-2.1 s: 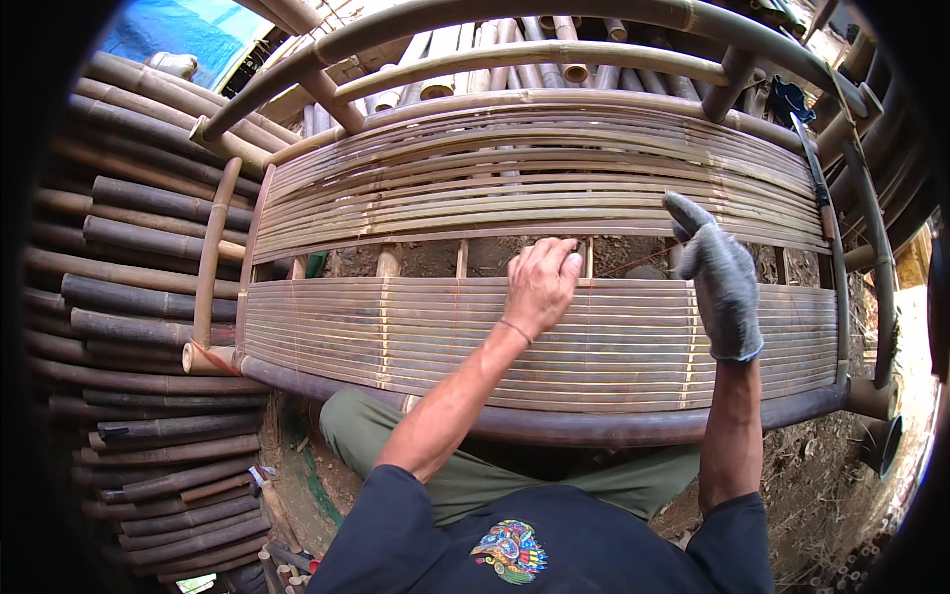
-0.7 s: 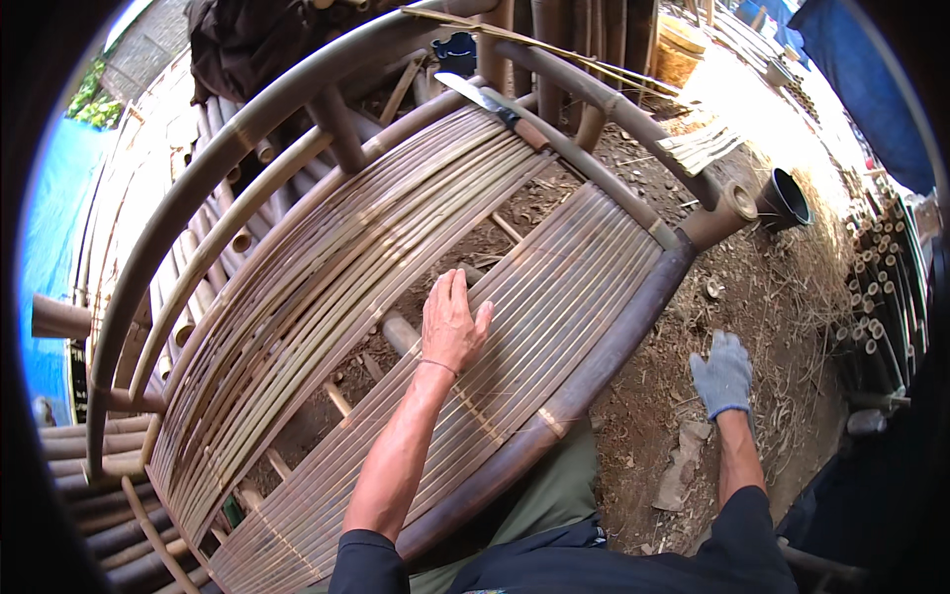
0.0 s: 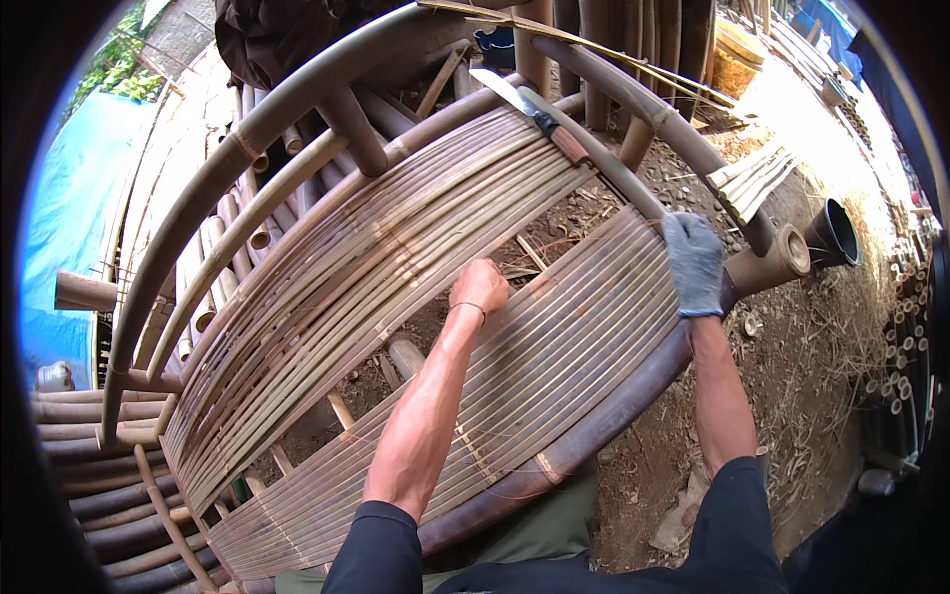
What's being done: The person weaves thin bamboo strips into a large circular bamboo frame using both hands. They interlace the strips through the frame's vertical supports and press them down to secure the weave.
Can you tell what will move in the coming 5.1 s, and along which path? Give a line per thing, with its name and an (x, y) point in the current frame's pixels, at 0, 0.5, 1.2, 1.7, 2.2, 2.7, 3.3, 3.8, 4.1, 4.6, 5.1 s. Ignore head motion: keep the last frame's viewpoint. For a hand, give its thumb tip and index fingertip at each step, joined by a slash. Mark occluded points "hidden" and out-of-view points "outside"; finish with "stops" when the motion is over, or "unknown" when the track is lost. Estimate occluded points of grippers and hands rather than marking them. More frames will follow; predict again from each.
long thin bamboo strip: (328, 386) (328, 386) (328, 386) (328, 386) (328, 386) (328, 386) (332, 388) (344, 425) stops
thin orange binding cord: (542, 272) (526, 271) (661, 313) (566, 274) (563, 232) (561, 315) (561, 267) (570, 266) (577, 265) (552, 236) (531, 270)
left hand: (496, 273)/(500, 275) (524, 267)/(520, 275) (534, 278)/(526, 299) (539, 281)/(531, 293) (542, 278)/(540, 288) (541, 284)/(536, 292) (382, 362)/(371, 352) (376, 416)/(372, 398) (386, 397)/(370, 369) (472, 263)/(481, 262) (529, 270)/(523, 276)
right hand: (677, 218)/(670, 216) (544, 225)/(536, 227) (800, 332)/(790, 329) (574, 282)/(586, 262) (603, 199)/(589, 218) (597, 359)/(594, 352) (567, 236)/(568, 218) (544, 239)/(549, 241) (672, 245)/(658, 243) (641, 191)/(634, 175) (538, 261)/(538, 259)

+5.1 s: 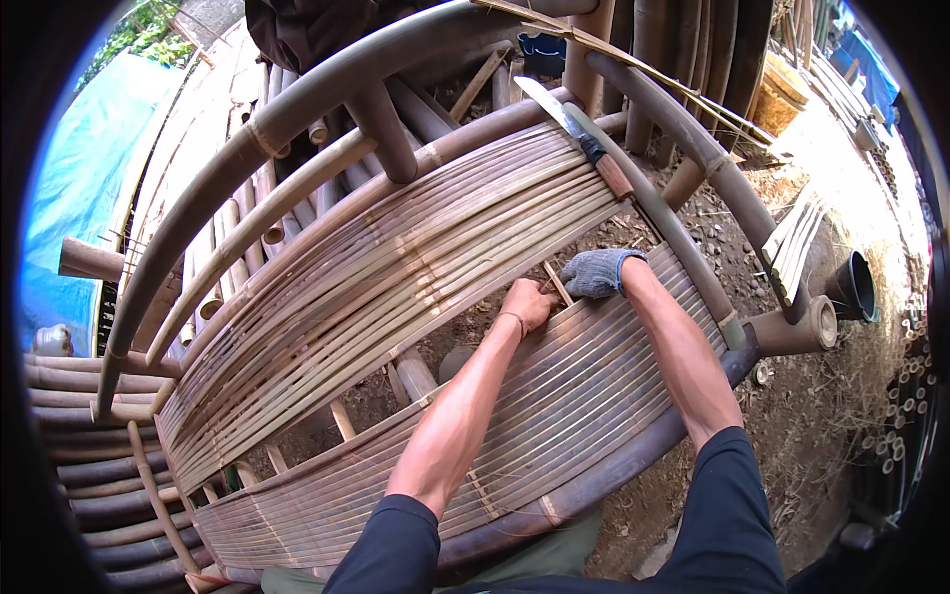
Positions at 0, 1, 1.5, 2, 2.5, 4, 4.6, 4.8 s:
thin orange binding cord: hidden hidden hidden hidden hidden (408, 459) (394, 416) (414, 452)
thin orange binding cord: (558, 298) (637, 328) (593, 328) (609, 333) (614, 339) hidden hidden hidden
left hand: (557, 298)/(549, 304) (554, 306)/(546, 321) (566, 304)/(560, 319) (565, 302)/(557, 320) (562, 314)/(547, 289) (510, 502)/(508, 493) (328, 444)/(332, 431) (396, 473)/(392, 447)
right hand: (568, 292)/(567, 288) (687, 367)/(709, 331) (609, 346)/(624, 348) (642, 359)/(656, 363) (646, 378)/(649, 374) (507, 520)/(520, 495) (538, 359)/(550, 357) (729, 392)/(717, 388)

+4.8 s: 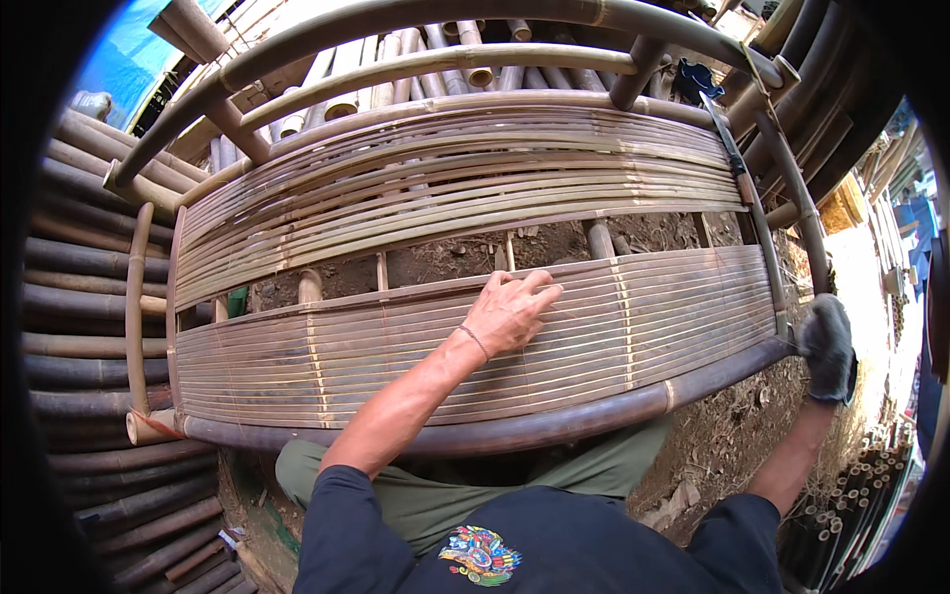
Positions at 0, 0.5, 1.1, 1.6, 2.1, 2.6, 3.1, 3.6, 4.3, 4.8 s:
thin orange binding cord: (594, 300) (570, 367) (558, 276) (518, 315) (587, 315) (486, 284) (493, 280) (599, 339) (555, 261) (526, 313)
left hand: (540, 326)/(556, 295) (642, 472)/(644, 461) (498, 281)/(481, 267) (499, 284)/(485, 279) (562, 329)/(577, 288) (465, 277)/(464, 282) (491, 263)/(486, 266) (563, 310)/(556, 272) (488, 264)/(480, 264) (503, 270)/(495, 286)
right hand: (821, 309)/(813, 309) (698, 368)/(690, 367) (649, 209)/(622, 236) (523, 372)/(518, 358) (623, 328)/(611, 325) (559, 249)/(567, 250) (539, 248)/(544, 242) (700, 385)/(692, 383) (585, 237)/(583, 244) (549, 356)/(547, 340)

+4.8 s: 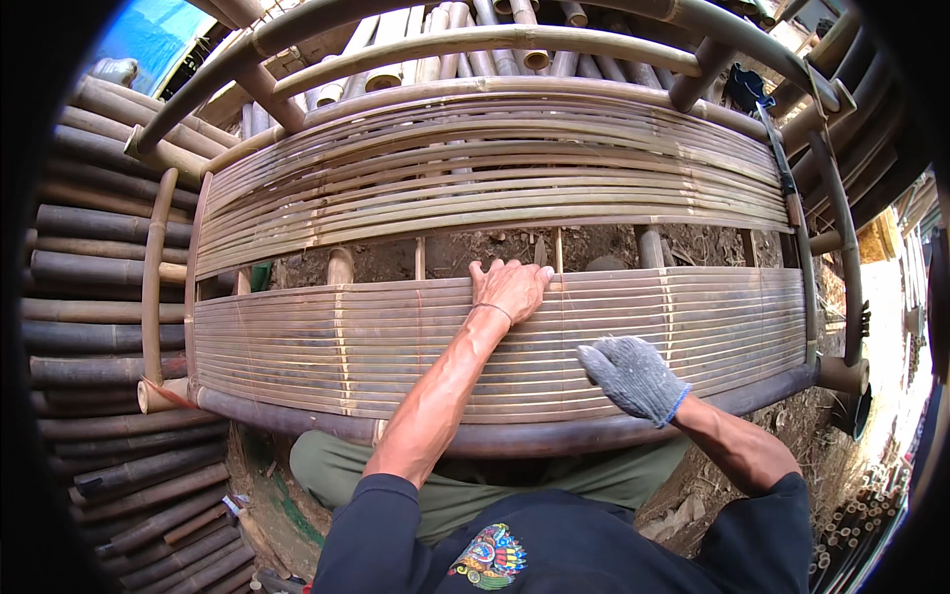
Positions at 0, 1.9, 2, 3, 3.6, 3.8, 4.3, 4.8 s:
thin orange binding cord: hidden (442, 241) (453, 244) (437, 375) (468, 294) (418, 316) (459, 321) hidden
left hand: (547, 267)/(535, 282) (428, 265)/(434, 257) (437, 264)/(444, 254) (530, 488)/(517, 478) (417, 269)/(415, 279) (415, 271)/(415, 285) (414, 265)/(410, 269) (272, 354)/(238, 355)
right hand: (587, 365)/(587, 347) (477, 262)/(483, 263) (470, 267)/(475, 267) (427, 342)/(453, 366) (503, 308)/(537, 323) (433, 377)/(423, 357) (482, 374)/(486, 368) (750, 359)/(769, 327)

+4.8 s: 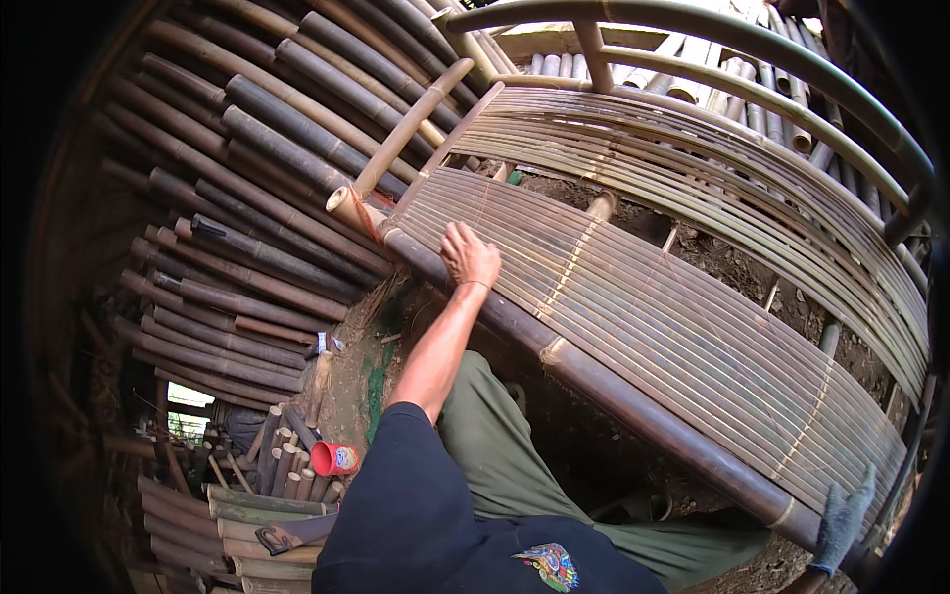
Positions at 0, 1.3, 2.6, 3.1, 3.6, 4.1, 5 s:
long thin bamboo strip: (779, 276) (779, 276) (779, 276) (779, 276) (779, 276) (688, 219) (680, 252)
thin orange binding cord: (482, 215) (536, 219) (418, 188) (433, 232) (493, 216) hidden hidden
left hand: (490, 244)/(461, 224) (511, 183)/(512, 195) (403, 200)/(398, 209) (410, 205)/(409, 216) (490, 102)/(498, 104) (499, 173)/(501, 168) (483, 179)/(483, 183)
right hand: (845, 489)/(873, 463) (568, 198)/(577, 207) (439, 198)/(441, 178) (451, 236)/(468, 240) (465, 285)/(474, 286) (634, 231)/(627, 238) (640, 252)/(649, 258)

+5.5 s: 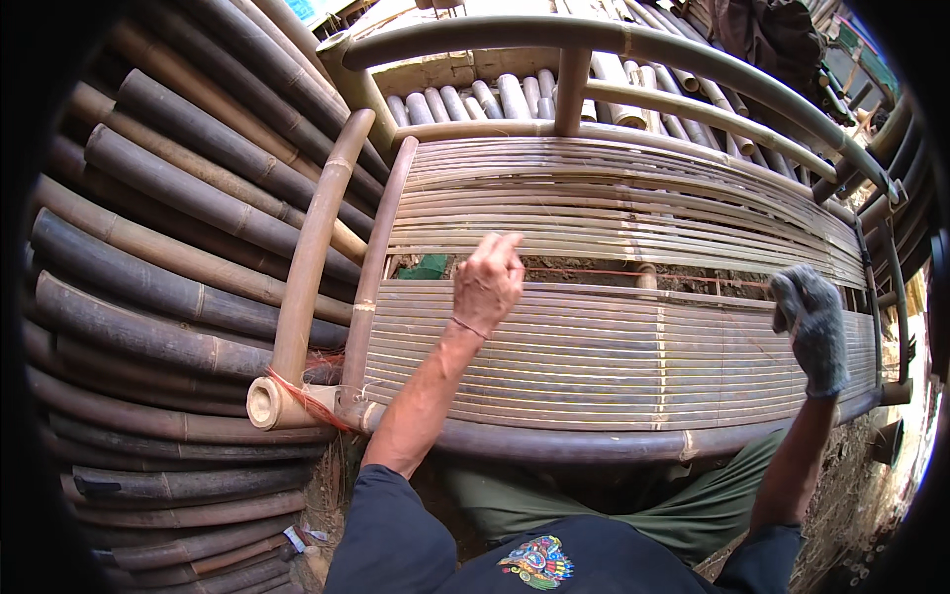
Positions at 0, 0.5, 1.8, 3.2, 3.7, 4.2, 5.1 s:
thin orange binding cord: (623, 273) (515, 266) (499, 282) (546, 270) (544, 325) (523, 360) hidden
left hand: (511, 259)/(520, 250) (493, 281)/(492, 281) (482, 273)/(485, 283) (490, 275)/(481, 290) (486, 278)/(478, 290) (535, 301)/(531, 293) (728, 339)/(740, 326)
right hand: (769, 280)/(769, 298) (526, 286)/(529, 287) (523, 284)/(529, 254) (593, 217)/(591, 258) (558, 389)/(561, 384) (531, 401)/(537, 400) (786, 386)/(798, 363)

